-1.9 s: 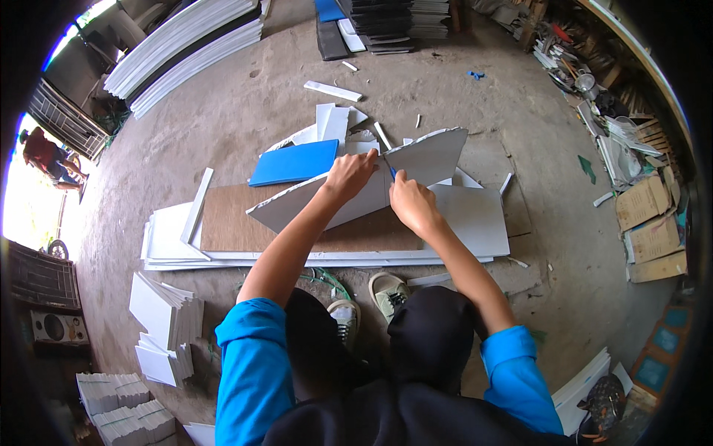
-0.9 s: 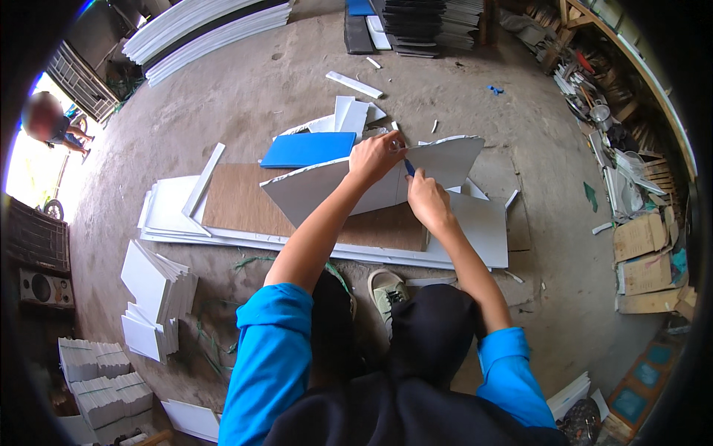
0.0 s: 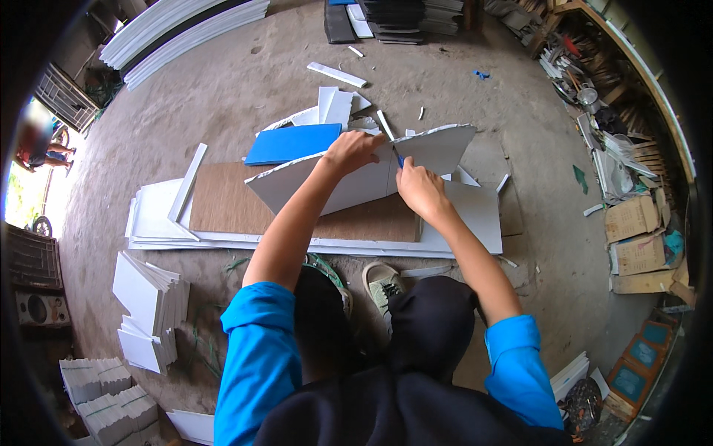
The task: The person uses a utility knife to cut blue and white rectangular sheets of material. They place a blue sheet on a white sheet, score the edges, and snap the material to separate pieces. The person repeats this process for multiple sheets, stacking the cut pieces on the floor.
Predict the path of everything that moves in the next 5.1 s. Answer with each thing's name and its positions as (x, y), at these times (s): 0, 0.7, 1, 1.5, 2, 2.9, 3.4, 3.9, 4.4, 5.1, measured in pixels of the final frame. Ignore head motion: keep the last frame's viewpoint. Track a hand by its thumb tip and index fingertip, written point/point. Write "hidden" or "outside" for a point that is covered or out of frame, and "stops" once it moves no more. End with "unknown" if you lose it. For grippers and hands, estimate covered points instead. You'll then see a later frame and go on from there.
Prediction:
blue utility knife: (400, 161) (400, 166) (404, 170) (400, 168) (403, 193) (404, 217) (385, 119) (304, 140) (386, 188) (396, 189)
white foam board: (329, 181) (329, 184) (328, 186) (326, 184) (322, 186) (313, 185) (321, 156) (294, 162) (314, 186) (344, 210)
white foam offcut: (435, 151) (440, 152) (437, 153) (435, 153) (435, 158) (415, 142) stops
left hand: (376, 160)/(376, 143) (387, 163)/(383, 148) (389, 160)/(382, 146) (397, 158)/(385, 144) (400, 153)/(392, 140) (375, 151)/(372, 130) (302, 121)/(293, 108) (257, 143)/(235, 128) (261, 193)/(247, 193) (294, 198)/(276, 193)
right hand: (401, 172)/(412, 171) (404, 173)/(409, 172) (407, 181)/(411, 180) (396, 174)/(400, 172) (395, 197)/(401, 195) (399, 223)/(405, 220) (368, 116)/(372, 102) (307, 125)/(306, 116) (369, 172)/(373, 171) (389, 190)/(399, 172)

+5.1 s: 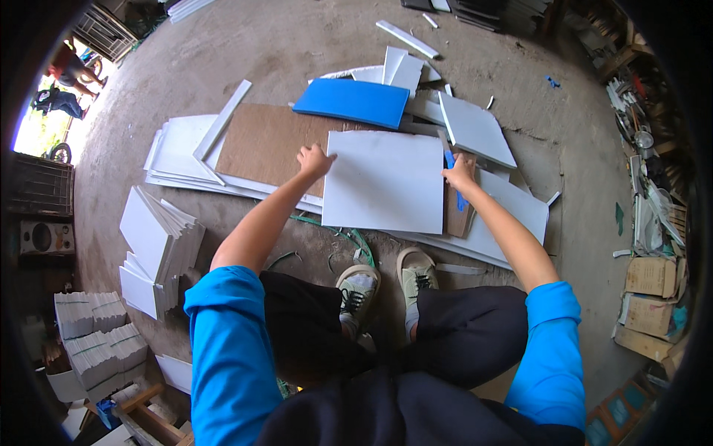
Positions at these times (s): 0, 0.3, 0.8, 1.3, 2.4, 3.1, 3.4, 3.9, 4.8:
white foam board: (384, 181) (383, 187) (383, 194) (383, 194) (383, 194) (389, 144) (391, 139) (392, 139) (383, 145)
blue rectangular sheet: (352, 101) (352, 101) (355, 99) (392, 139) (382, 201) (384, 177) stops
left hand: (337, 158)/(317, 149) (326, 130)/(315, 126) (288, 125)/(287, 128) (314, 144)/(308, 132) (322, 204)/(318, 191) (327, 182)/(325, 168) (329, 181)/(326, 165) (330, 185)/(326, 169) (324, 185)/(319, 171)
right hand: (442, 173)/(455, 157) (427, 152)/(444, 134) (402, 113)/(418, 101) (472, 166)/(487, 138) (444, 200)/(456, 185) (447, 178)/(460, 159) (446, 178)/(458, 160) (445, 181)/(457, 163) (442, 186)/(451, 167)

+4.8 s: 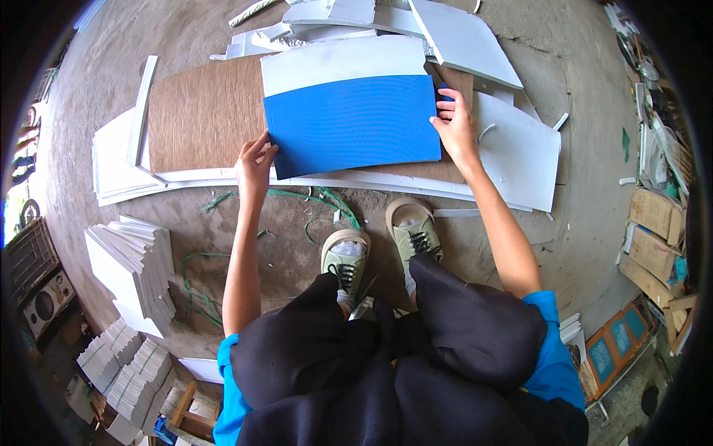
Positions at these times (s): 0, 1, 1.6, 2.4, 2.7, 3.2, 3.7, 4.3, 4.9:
blue utility knife: (444, 90) (444, 90) (444, 90) (444, 90) (444, 90) (466, 140) (453, 79) (482, 118) (447, 121)
white foam board: (345, 69) (345, 68) (345, 66) (334, 71) (357, 72) (382, 76) (386, 77) (406, 85) (399, 76)
left hand: (277, 146)/(266, 129) (312, 177)/(267, 134) (307, 156)/(272, 127) (298, 178)/(281, 162) (273, 142)/(268, 129) (292, 128)/(268, 115) (331, 140)/(272, 131) (323, 103)/(279, 78) (334, 61)/(314, 50)
right hand: (432, 118)/(441, 93) (430, 121)/(440, 94) (438, 118)/(447, 91) (450, 118)/(458, 90) (434, 150)/(455, 121) (450, 143)/(455, 119) (439, 81)/(443, 67) (473, 111)/(467, 118) (432, 122)/(424, 116)

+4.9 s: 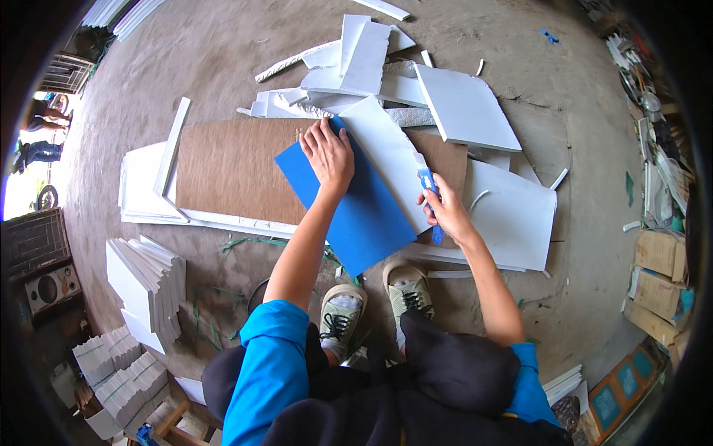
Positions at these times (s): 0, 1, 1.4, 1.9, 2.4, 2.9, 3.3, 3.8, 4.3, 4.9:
blue utility knife: (430, 195) (350, 131) (425, 248) (427, 255) (394, 164) (342, 125) (358, 138) (426, 247) (424, 233) (439, 245)
white foam board: (385, 158) (391, 171) stops
blue rectangular sheet: (348, 198) (347, 201) (348, 200) (344, 201) (346, 200) (346, 200) (344, 199) (346, 199) (337, 178) (334, 171)
left hand: (343, 130)/(325, 119) (343, 134)/(328, 123) (339, 131)/(325, 122) (336, 128)/(320, 122) (335, 127)/(322, 122) (336, 131)/(325, 124) (336, 129)/(325, 121) (338, 129)/(326, 120) (389, 237)/(388, 203) (389, 227)/(384, 191)
right hand: (425, 191)/(419, 185) (351, 136)/(361, 138) (426, 253)/(433, 251) (424, 262)/(430, 257) (395, 172)/(401, 163) (345, 132)/(354, 127) (341, 129)/(350, 135) (413, 229)/(418, 226) (403, 206)/(408, 202) (422, 232)/(426, 226)

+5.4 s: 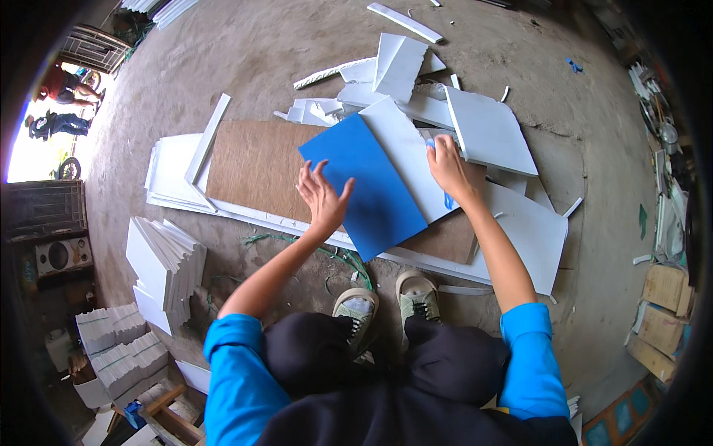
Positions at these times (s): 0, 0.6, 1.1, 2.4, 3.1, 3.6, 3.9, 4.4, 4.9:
blue utility knife: (440, 174) (418, 174) (376, 153) (420, 237) (414, 214) (424, 239) (417, 189) (418, 192) (413, 194)
white foam board: (403, 156) (375, 157) (385, 166) (385, 166) (385, 166) (385, 166) (385, 166) (385, 166) (337, 197)
blue rectangular sheet: (363, 184) (355, 195) (355, 199) (357, 202) (346, 177) (348, 177) (343, 183) (263, 175) (261, 177)
left hand: (352, 182)/(322, 162) (340, 192)/(311, 173) (353, 152)/(337, 132) (353, 150)/(334, 136) (389, 238)/(386, 188) (391, 236)/(392, 189) (396, 226)/(395, 192) (315, 187)/(301, 175) (367, 165)/(346, 136)
right hand: (428, 146)/(433, 144) (411, 157)/(418, 150) (366, 138)/(375, 139) (407, 221)/(412, 217) (405, 202)/(407, 199) (425, 241)/(430, 237) (411, 178)/(416, 177) (411, 182)/(417, 179) (406, 185)/(415, 183)

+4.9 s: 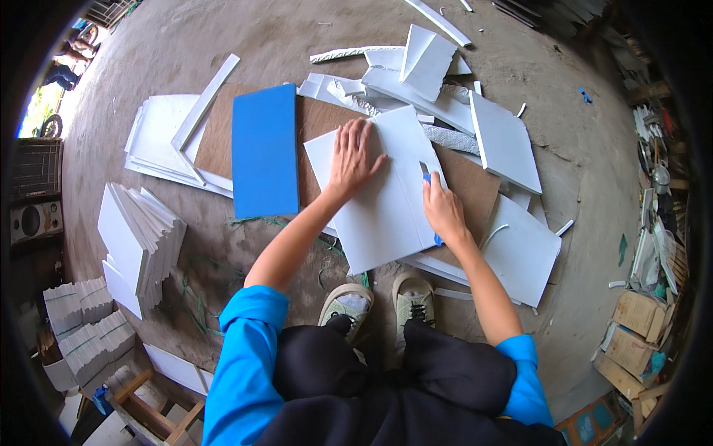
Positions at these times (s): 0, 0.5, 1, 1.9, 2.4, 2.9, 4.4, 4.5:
blue utility knife: (430, 194) (389, 144) (392, 155) (416, 210) (413, 192) (417, 207) (424, 213) (426, 215)
white foam board: (379, 190) (365, 187) (375, 179) stops
left hand: (385, 155)/(368, 121) (383, 163)/(372, 131) (384, 164)/(373, 131) (384, 160)/(372, 129) (389, 148)/(388, 119) unknown
right hand: (425, 184)/(432, 183) (385, 143)/(393, 140) (384, 143)/(392, 137) (402, 192)/(410, 190) (403, 171)/(408, 170) (414, 196)/(416, 191) (417, 195)/(419, 193) (419, 198)/(421, 196)

